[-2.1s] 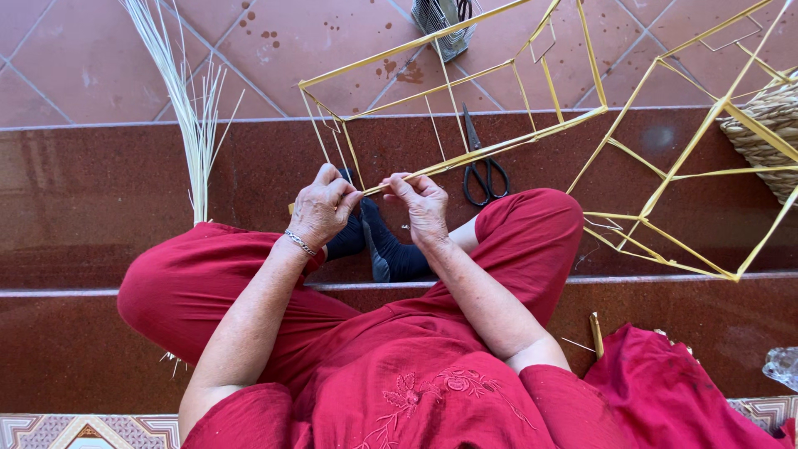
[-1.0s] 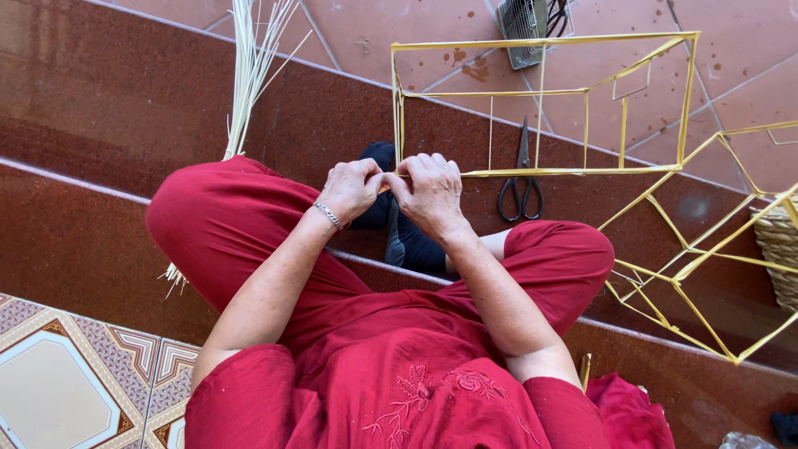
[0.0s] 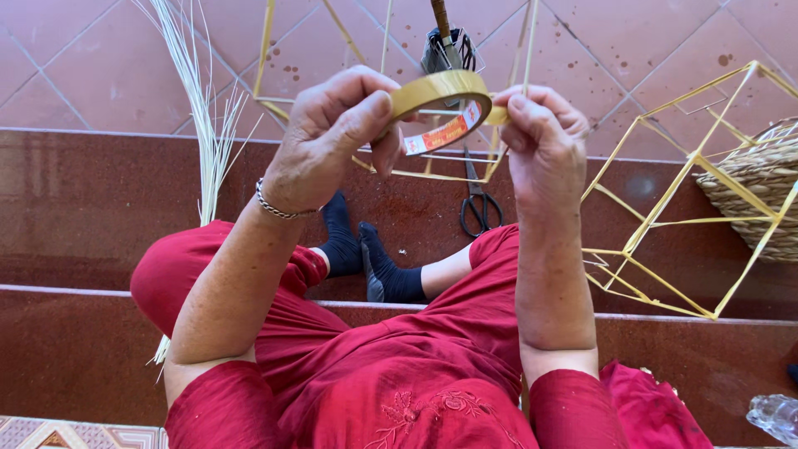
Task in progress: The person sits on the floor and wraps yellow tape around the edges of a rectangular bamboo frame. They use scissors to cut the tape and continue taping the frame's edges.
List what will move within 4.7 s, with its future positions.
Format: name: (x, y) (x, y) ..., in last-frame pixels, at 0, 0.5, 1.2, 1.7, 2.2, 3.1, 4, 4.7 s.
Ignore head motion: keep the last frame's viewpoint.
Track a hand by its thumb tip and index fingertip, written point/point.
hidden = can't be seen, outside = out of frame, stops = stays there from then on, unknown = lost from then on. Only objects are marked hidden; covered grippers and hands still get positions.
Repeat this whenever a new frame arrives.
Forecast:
rectangular bamboo frame with yellow tape: (393, 69) (416, 101) (415, 101) (416, 99) (425, 101) (413, 84) (458, 76) (433, 82)
roll of yellow tape: (439, 112) (427, 177) (272, 175) (269, 154) (244, 149) (273, 149) hidden (321, 185)
left hand: (380, 101)/(401, 111) (413, 165)/(416, 173) (315, 165)/(267, 165) (310, 158)/(288, 138) (343, 162)/(329, 156) (370, 172)/(356, 169) (375, 171)/(371, 159) (328, 196)/(324, 186)
right hand: (521, 101)/(510, 100) (509, 161)/(504, 163) (508, 157)/(509, 146) (505, 153)/(527, 134) (435, 162)/(447, 160) (434, 149)/(439, 143) (600, 141)/(599, 143) (480, 205)/(492, 197)

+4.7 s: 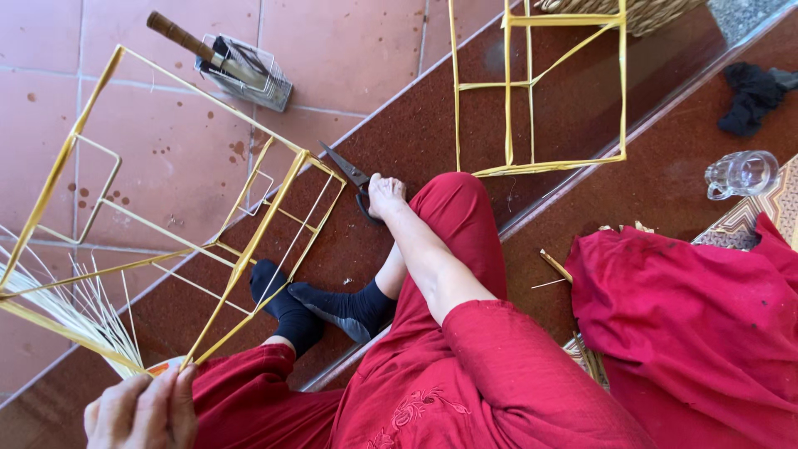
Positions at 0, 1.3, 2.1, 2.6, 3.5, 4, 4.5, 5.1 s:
rectangular bamboo frame with yellow tape: (168, 212) (129, 268) (121, 285) (121, 275) (121, 275) (134, 286) (125, 288) (96, 333)
roll of yellow tape: (166, 370) hidden (157, 429) (185, 438) (188, 415) (165, 397) outside (233, 396)
black scissors: (358, 182) (293, 396) outside (201, 430) (326, 224) (131, 425) stops
left hand: (183, 370)/(168, 369) (147, 389)/(137, 381) (147, 413)/(149, 403) (183, 430)/(181, 423) (189, 407)/(186, 402) (165, 396)/(159, 392) (140, 440)/(142, 431) (237, 407)/(227, 390)
right hand: (373, 198)/(378, 183) (326, 421)/(294, 362) (256, 430)/(244, 374) (338, 354)/(298, 284) (349, 206)/(360, 187) (296, 262)/(288, 257) (233, 356)/(202, 342) (263, 361)/(252, 353)

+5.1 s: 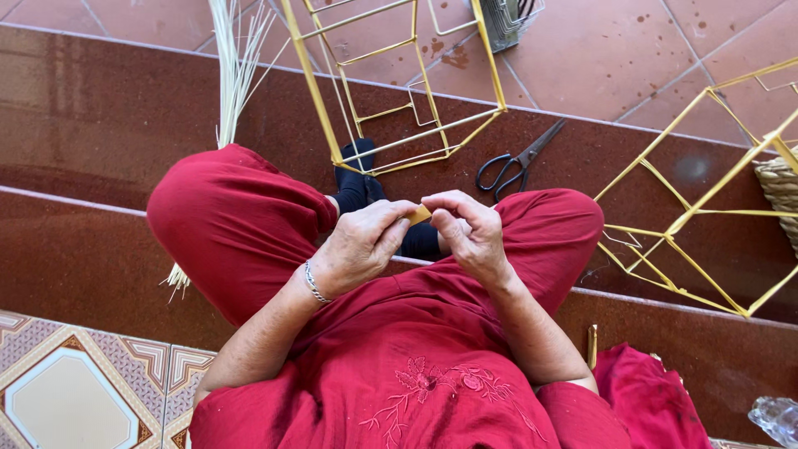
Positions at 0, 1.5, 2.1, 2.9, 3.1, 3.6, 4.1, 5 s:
rectangular bamboo frame with yellow tape: (393, 72) (394, 50) (392, 54) (396, 58) (402, 59) (394, 53) (395, 67) (353, 78)
roll of yellow tape: (411, 216) (397, 189) (316, 184) (281, 183) (301, 183) (353, 183) (340, 190) (326, 207)
black scissors: (519, 162) (519, 162) (519, 162) (519, 162) (519, 162) (532, 166) (544, 157) (388, 273)
left hand: (406, 225)/(412, 207) (388, 209)/(385, 173) (347, 170)/(316, 177) (373, 175)/(359, 174) (374, 179)/(358, 178) (370, 195)/(356, 170) (348, 193)/(351, 178) (340, 198)/(336, 194)
right hand: (436, 214)/(431, 201) (508, 119)/(530, 105) (508, 116)/(528, 114) (480, 125)/(495, 124) (573, 116)/(570, 96) (503, 188)/(527, 177) (542, 147)/(546, 150) (435, 295)/(416, 243)

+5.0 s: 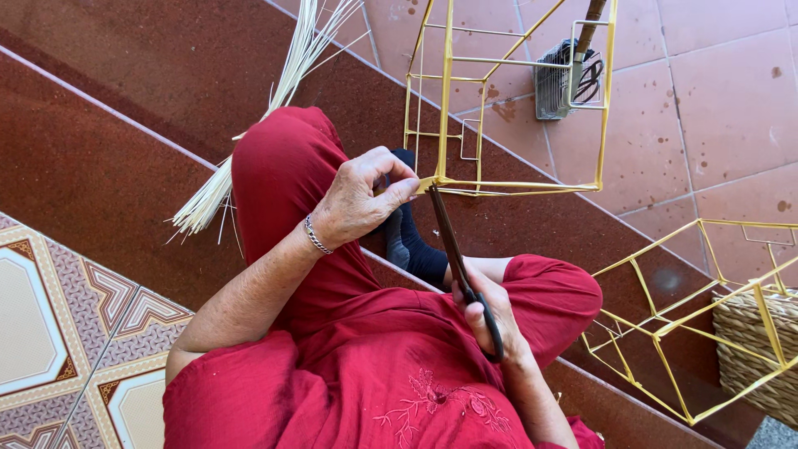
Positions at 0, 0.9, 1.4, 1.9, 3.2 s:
rectangular bamboo frame with yellow tape: (511, 90) (538, 73) (538, 73) (538, 73) (542, 116)
roll of yellow tape: (397, 190) (403, 225) (442, 217) (475, 219) hidden
black scissors: (464, 274) (612, 230) (511, 201) (536, 202) (536, 202)
left hand: (415, 188)/(410, 182) (414, 207)/(413, 207) (448, 223)/(455, 213) (476, 222)/(489, 210) (471, 61)/(430, 59)
right hand: (475, 310)/(451, 255) (587, 238)/(599, 215) (492, 205)/(520, 203) (544, 224)/(551, 212) (609, 82)/(617, 81)

